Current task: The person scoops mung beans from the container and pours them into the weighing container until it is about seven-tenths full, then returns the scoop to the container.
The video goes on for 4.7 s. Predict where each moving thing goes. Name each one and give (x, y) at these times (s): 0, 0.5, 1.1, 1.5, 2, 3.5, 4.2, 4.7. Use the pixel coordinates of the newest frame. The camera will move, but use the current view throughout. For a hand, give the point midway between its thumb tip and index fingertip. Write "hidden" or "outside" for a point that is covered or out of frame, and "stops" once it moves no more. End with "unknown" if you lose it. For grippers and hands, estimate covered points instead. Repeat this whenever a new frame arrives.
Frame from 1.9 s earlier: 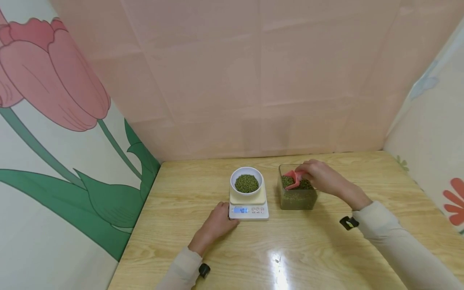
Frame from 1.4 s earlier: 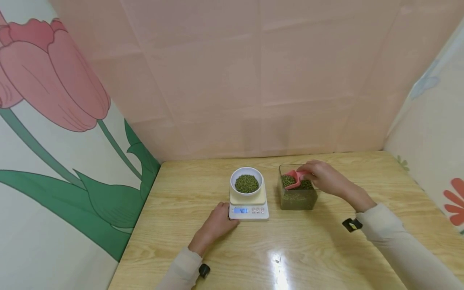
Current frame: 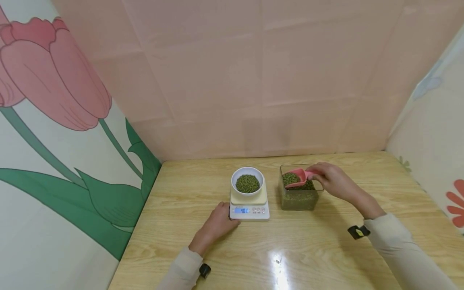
pink plastic scoop: (297, 178) (299, 176) (300, 174) (301, 174) (300, 172) (282, 165) (274, 165) (270, 168)
right hand: (317, 174) (319, 173) (322, 171) (322, 171) (322, 169) (303, 165) (295, 165) (290, 166)

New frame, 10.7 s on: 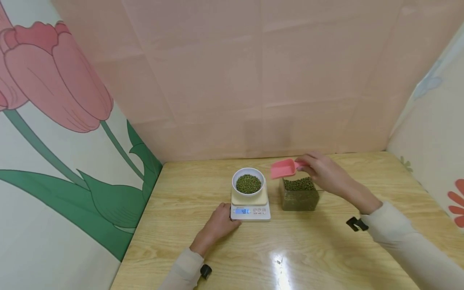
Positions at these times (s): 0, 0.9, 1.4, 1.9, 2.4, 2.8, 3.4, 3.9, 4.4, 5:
pink plastic scoop: (285, 168) (302, 167) (306, 168) (307, 173) (307, 176) (305, 177) (302, 179) (300, 179) stops
right hand: (307, 166) (324, 165) (328, 167) (326, 170) (323, 174) (322, 176) (318, 178) (315, 179) stops

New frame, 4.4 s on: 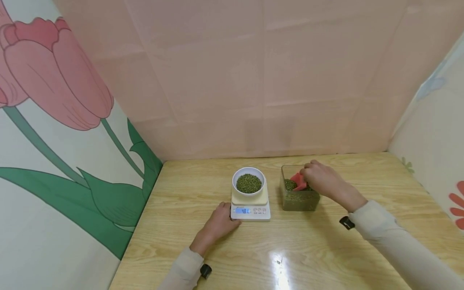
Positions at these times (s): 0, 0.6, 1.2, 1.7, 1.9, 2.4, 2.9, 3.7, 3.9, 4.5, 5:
right hand: (315, 180) (314, 180) (311, 181) (309, 183) (309, 182) (309, 184) (307, 181) (306, 177) (306, 177) (307, 175) (310, 175)

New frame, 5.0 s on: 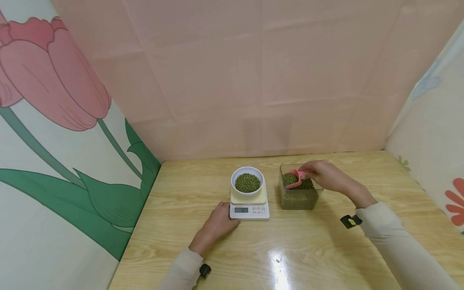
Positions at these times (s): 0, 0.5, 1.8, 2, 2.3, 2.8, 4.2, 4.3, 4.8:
pink plastic scoop: (294, 178) (295, 178) (297, 177) (298, 177) (299, 176) (302, 173) (297, 167) (294, 167) (285, 164)
right hand: (309, 174) (311, 174) (317, 173) (318, 173) (320, 172) (324, 170) (318, 164) (316, 164) (306, 163)

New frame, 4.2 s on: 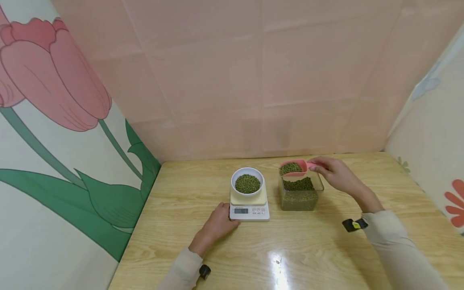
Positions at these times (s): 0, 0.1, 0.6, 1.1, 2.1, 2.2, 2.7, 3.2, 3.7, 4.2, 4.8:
pink plastic scoop: (297, 168) (294, 168) (285, 165) (277, 166) (268, 167) (267, 167) (266, 168) stops
right hand: (318, 165) (316, 165) (306, 164) (298, 165) (289, 165) (288, 165) (285, 166) (284, 167) stops

